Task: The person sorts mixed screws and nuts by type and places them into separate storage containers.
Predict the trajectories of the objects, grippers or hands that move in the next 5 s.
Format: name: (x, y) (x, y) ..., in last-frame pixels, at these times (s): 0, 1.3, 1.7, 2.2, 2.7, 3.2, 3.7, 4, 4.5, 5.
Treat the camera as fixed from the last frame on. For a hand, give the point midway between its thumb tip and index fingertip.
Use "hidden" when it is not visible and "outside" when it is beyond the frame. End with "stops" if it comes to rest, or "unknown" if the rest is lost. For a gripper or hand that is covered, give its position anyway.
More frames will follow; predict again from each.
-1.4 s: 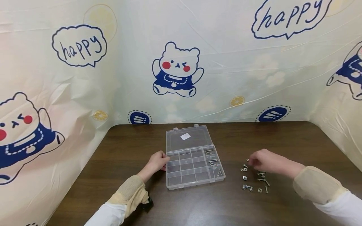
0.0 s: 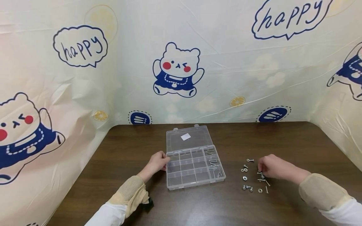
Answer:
long silver screw: (262, 175) (225, 163) (218, 167) (218, 172) stops
long silver screw: (261, 180) (261, 180) (261, 180) (261, 180) (261, 180) (260, 180) (259, 180) (259, 180) (260, 178) (246, 167)
right hand: (258, 173) (221, 164) (213, 169) (222, 167) (238, 169) (249, 177) (254, 181) (254, 180) (254, 176) (243, 169)

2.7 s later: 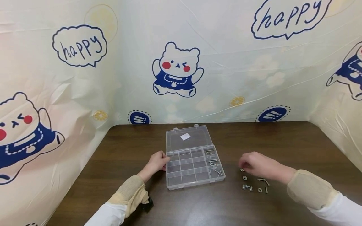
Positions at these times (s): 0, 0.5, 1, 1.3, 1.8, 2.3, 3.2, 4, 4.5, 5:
long silver screw: (261, 180) (260, 179) (259, 179) (259, 180) (260, 177) (246, 167) (217, 167) hidden hidden hidden
right hand: (238, 169) (249, 176) (253, 180) (253, 179) (254, 175) (243, 169) (214, 167) (234, 168) (245, 174) (258, 179)

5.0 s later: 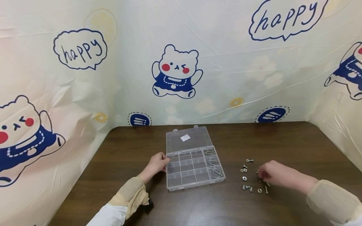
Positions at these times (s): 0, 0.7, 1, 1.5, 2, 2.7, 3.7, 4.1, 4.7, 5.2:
long silver screw: (268, 184) (265, 182) (261, 180) (248, 169) (233, 165) (217, 170) hidden hidden hidden hidden
right hand: (258, 180) (262, 183) (258, 181) (245, 172) (230, 167) (214, 170) (241, 161) (249, 166) (255, 176) (258, 184)

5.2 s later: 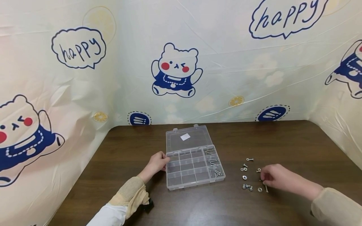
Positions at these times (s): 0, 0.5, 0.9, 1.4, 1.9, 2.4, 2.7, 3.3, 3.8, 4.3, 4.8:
long silver screw: (266, 189) (266, 190) (266, 189) (266, 190) (264, 183) (261, 168) (254, 159) (233, 152) (215, 160) hidden hidden
right hand: (258, 183) (260, 188) (262, 188) (263, 190) (261, 184) (257, 168) (251, 162) (228, 155) (213, 162) (222, 162) (241, 167)

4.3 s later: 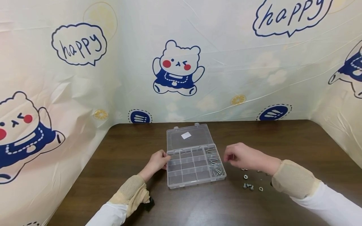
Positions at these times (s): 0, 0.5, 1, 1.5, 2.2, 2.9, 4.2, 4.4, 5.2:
long silver screw: hidden hidden hidden (260, 171) (250, 166) (225, 165) hidden hidden hidden
right hand: (223, 162) (242, 167) (252, 170) (256, 173) (247, 168) (221, 167) (232, 154) (237, 153) (246, 159)

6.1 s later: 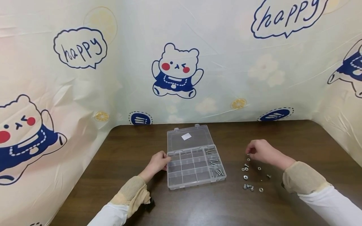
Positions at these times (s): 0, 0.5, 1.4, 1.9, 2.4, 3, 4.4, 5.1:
short silver screw: (248, 154) (236, 147) (212, 145) (203, 145) (198, 149) (199, 155) stops
right hand: (244, 155) (231, 148) (208, 147) (198, 147) (194, 149) (205, 151) (241, 165) (238, 163)

